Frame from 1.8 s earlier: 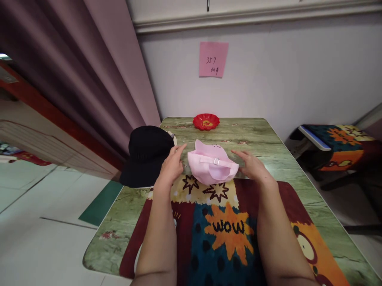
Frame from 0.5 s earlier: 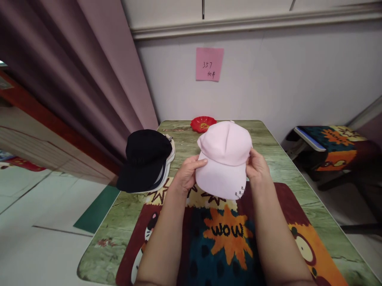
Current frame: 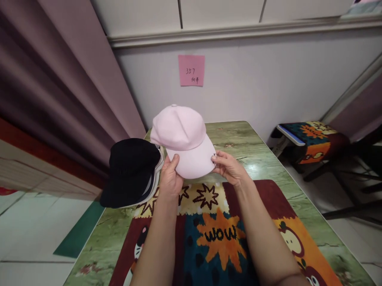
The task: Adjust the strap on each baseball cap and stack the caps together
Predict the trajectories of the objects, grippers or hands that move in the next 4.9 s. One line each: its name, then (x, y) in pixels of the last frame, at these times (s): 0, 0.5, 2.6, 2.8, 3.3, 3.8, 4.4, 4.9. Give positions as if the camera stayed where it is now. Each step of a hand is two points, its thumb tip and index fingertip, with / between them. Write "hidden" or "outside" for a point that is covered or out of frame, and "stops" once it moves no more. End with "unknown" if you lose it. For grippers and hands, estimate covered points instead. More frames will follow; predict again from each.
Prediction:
pink baseball cap: (183, 140) (226, 135) (254, 158) stops
black baseball cap: (130, 170) (130, 170) (129, 171) (119, 164) (195, 166) (211, 189) (193, 182) (199, 187)
left hand: (180, 153)/(177, 147) (193, 157)/(191, 155) (112, 147)/(110, 149) (96, 139)/(90, 139) (168, 166)/(161, 167) (187, 167)/(192, 173) (171, 182)/(175, 179) (200, 182)/(196, 183)
right hand: (212, 157)/(212, 154) (249, 151)/(249, 148) (249, 171)/(266, 157) (240, 165)/(248, 151) (209, 130)/(208, 120) (218, 144)/(211, 147) (211, 160)/(211, 161) (209, 164)/(208, 161)

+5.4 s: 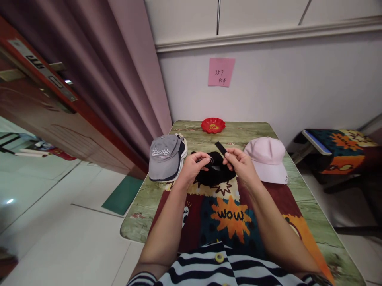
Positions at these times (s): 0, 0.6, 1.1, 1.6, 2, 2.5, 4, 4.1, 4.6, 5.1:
left hand: (212, 159)/(211, 159) (214, 160)/(215, 157) (214, 162)/(217, 158) (213, 159)/(211, 154) (212, 158)/(210, 153) (213, 162)/(212, 155) (214, 160)/(207, 163) (214, 160)/(206, 163) (217, 169)/(213, 158) (218, 168)/(213, 161)
right hand: (224, 153)/(225, 154) (214, 156)/(218, 164) (216, 156)/(218, 162) (222, 154)/(221, 157) (218, 153)/(219, 160) (216, 158)/(216, 162) (212, 167)/(212, 160) (214, 166)/(211, 159) (217, 161)/(215, 159) (217, 155)/(220, 162)

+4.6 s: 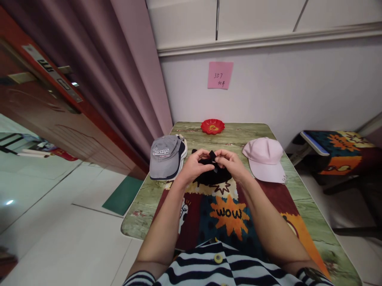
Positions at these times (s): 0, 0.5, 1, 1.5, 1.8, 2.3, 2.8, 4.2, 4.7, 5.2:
left hand: (215, 167)/(212, 157) (216, 166)/(212, 160) (215, 162)/(211, 158) (216, 163)/(213, 159) (215, 162)/(213, 158) (215, 162)/(214, 159) (216, 164)/(217, 160) (210, 161)/(208, 161) (204, 159)/(203, 160) (197, 159)/(197, 160)
right hand: (215, 159)/(214, 158) (215, 153)/(218, 161) (215, 155)/(218, 159) (215, 154)/(216, 159) (216, 154)/(219, 159) (215, 156)/(217, 160) (215, 160)/(220, 163) (208, 165)/(208, 157) stops

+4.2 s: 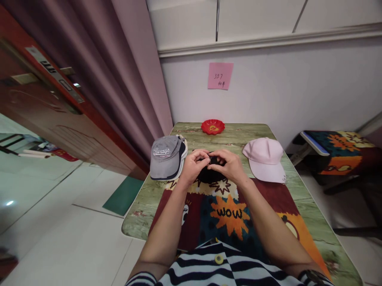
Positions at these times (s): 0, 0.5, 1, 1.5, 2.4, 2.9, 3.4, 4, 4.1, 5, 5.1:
black baseball cap: (211, 172) (210, 170) (210, 170) (210, 170) (211, 176) (209, 177) (208, 191) (215, 222) (213, 221) (230, 213) (231, 212)
left hand: (210, 161)/(208, 161) (204, 159)/(203, 160) (197, 159)/(197, 159) (205, 157)/(205, 152) (207, 171)/(205, 170) (191, 168)/(195, 165) (192, 186)/(193, 178) (177, 191)/(199, 184) (181, 191)/(202, 185) (202, 193)/(215, 189) (205, 196)/(213, 190)
right hand: (208, 165)/(208, 157) (208, 162)/(209, 157) (208, 162)/(210, 156) (208, 164)/(207, 157) (218, 168)/(221, 175) (237, 173)/(228, 165) (230, 185)/(229, 181) (244, 184)/(219, 180) (241, 185)/(217, 180) (272, 187)/(247, 173) (268, 183)/(248, 172)

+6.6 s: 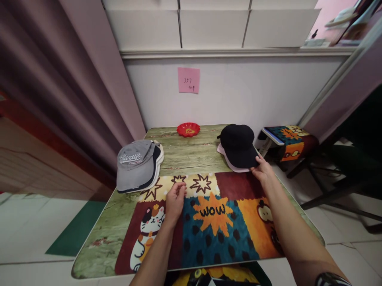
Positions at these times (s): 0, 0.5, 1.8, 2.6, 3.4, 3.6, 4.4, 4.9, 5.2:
black baseball cap: (239, 145) (238, 150) stops
gray baseball cap with white lettering: (135, 164) (135, 164) (135, 164) (138, 165) (192, 173) (193, 172) (197, 171) (198, 171) (198, 173)
left hand: (185, 186)/(186, 185) (186, 187)/(186, 186) (185, 188)/(184, 186) (125, 153)/(125, 155) (175, 158)/(175, 161) (170, 154)/(175, 163) (189, 163)/(187, 164) (185, 164)/(183, 164) (193, 165)/(188, 161)
right hand: (254, 158)/(255, 153) (246, 157)/(261, 151) (199, 162)/(198, 163) (195, 164)/(196, 165) (201, 156)/(199, 150) (206, 157)/(203, 150) (206, 159)/(202, 157) (211, 145)/(206, 146) (196, 153)/(198, 160)

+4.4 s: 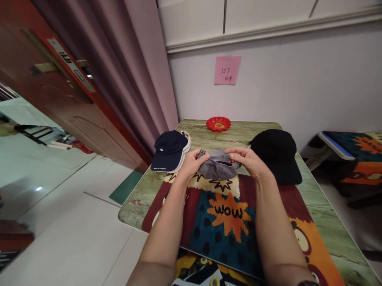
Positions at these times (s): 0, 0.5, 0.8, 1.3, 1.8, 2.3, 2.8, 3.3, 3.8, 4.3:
gray baseball cap with white lettering: (218, 165) (219, 166) (218, 169) (219, 171) (220, 169) (220, 167) (220, 169) (220, 171) (221, 173) (219, 174)
left hand: (211, 156)/(209, 157) (207, 156)/(205, 156) (214, 159)/(211, 154) (216, 158)/(215, 152) (216, 159)/(216, 156) (212, 157)/(208, 153) (216, 157)/(211, 152) (217, 160)/(213, 155) (218, 162)/(213, 156) (211, 157)/(208, 161)
right hand: (230, 156)/(226, 153) (237, 142)/(232, 141) (219, 148)/(221, 155) (215, 151)/(217, 158) (214, 151)/(213, 156) (224, 145)/(226, 153) (217, 148)/(221, 158) (214, 155)/(217, 160) (215, 154)/(218, 156) (211, 164)/(210, 159)

